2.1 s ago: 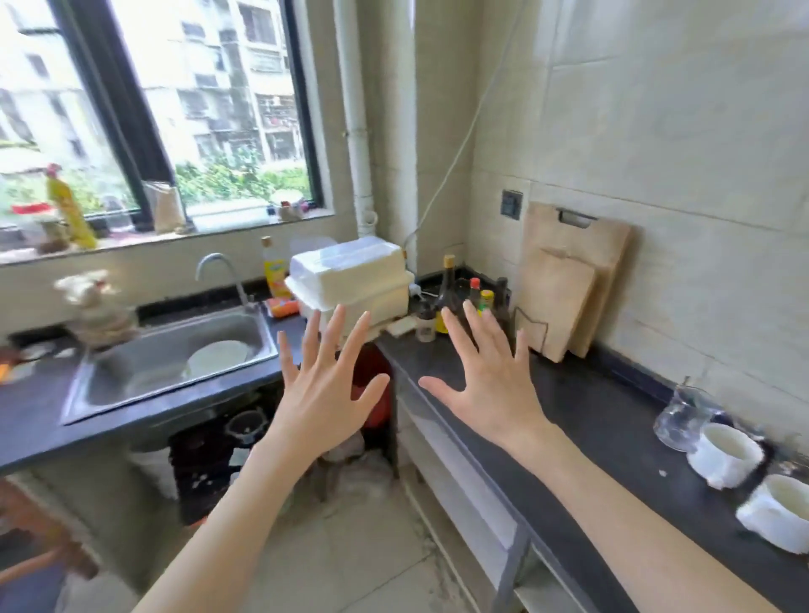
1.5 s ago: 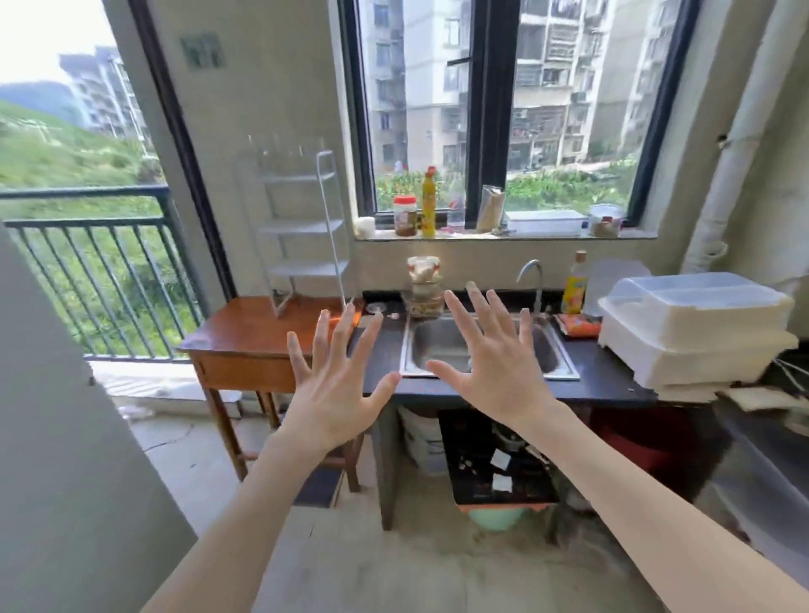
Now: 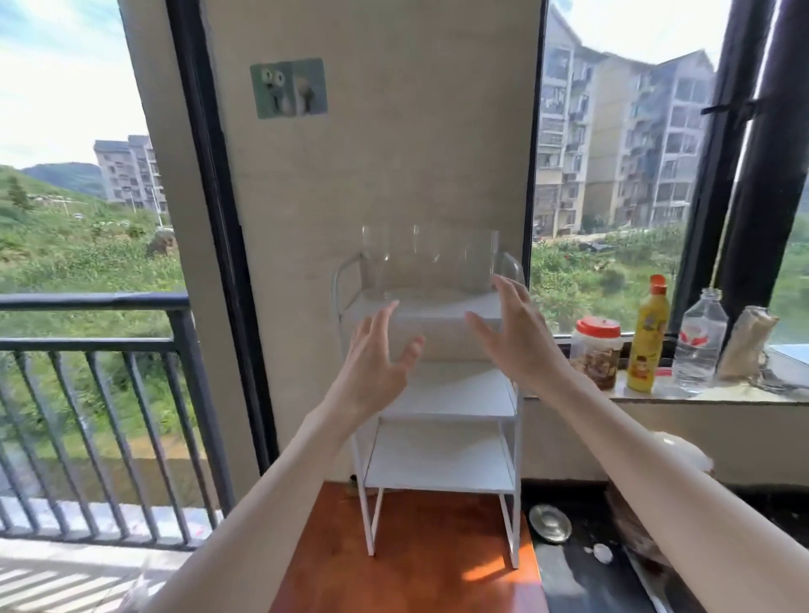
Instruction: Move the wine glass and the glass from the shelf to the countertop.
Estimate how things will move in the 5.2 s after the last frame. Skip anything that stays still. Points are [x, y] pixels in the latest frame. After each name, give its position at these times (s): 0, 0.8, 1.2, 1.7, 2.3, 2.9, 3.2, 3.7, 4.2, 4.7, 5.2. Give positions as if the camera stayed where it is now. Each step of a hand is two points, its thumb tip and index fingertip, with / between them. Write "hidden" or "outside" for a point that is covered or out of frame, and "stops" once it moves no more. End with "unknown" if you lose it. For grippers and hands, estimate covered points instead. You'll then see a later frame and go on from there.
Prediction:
small clear wine glass: [427, 258] [426, 253] [418, 252] [415, 250] outside hidden hidden hidden hidden hidden hidden
ribbed glass mug: [479, 260] [475, 253] [477, 251] [496, 243] outside hidden hidden hidden hidden hidden hidden
left hand: [422, 334]/[396, 293] [440, 246]/[404, 233] [430, 239]/[404, 231] [436, 225]/[412, 211] outside unknown
right hand: [465, 314]/[492, 271] [458, 253]/[454, 269] [469, 251]/[459, 258] [512, 232]/[502, 253] unknown

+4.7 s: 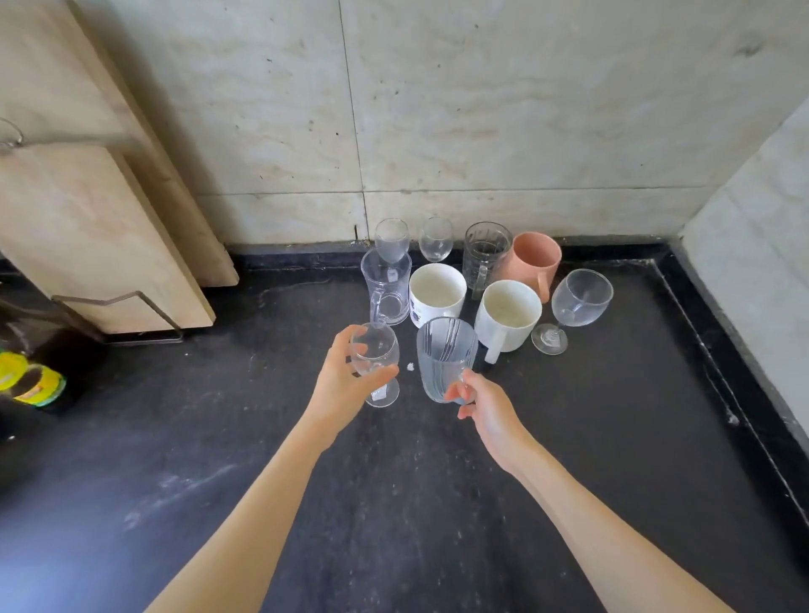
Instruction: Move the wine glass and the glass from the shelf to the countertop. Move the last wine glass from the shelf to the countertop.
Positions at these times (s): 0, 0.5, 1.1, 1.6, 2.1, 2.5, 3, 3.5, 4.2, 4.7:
small clear wine glass: [375, 360] [381, 346] stops
ribbed glass mug: [446, 358] [436, 343] stops
left hand: [395, 363]/[372, 325] [399, 352]/[379, 318] [383, 372]/[339, 327] outside unknown
right hand: [464, 373]/[469, 405] [447, 364]/[444, 387] [452, 371]/[454, 382] outside unknown

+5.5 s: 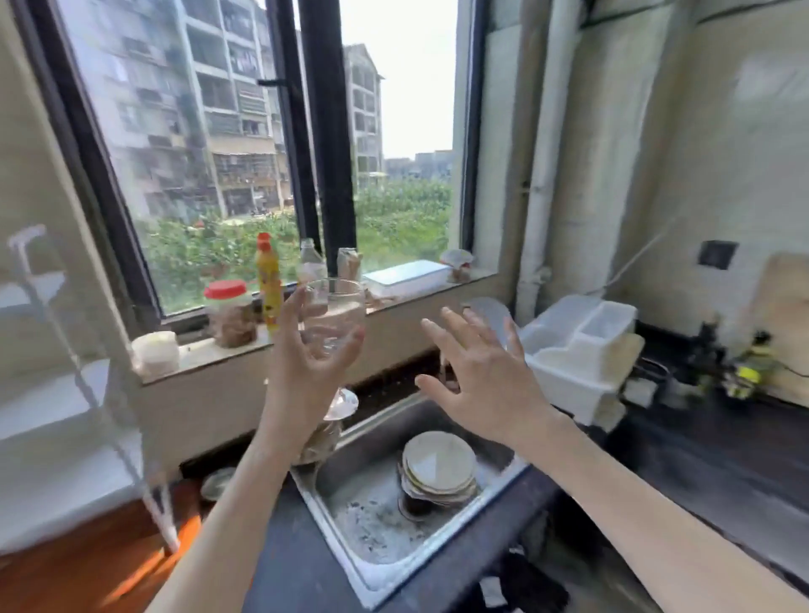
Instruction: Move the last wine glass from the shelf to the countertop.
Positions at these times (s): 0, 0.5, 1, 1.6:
clear wine glass: [334, 341] [771, 390] outside outside
left hand: [361, 330]/[312, 284] outside/[772, 340] outside outside
right hand: [414, 373]/[420, 314] outside outside outside

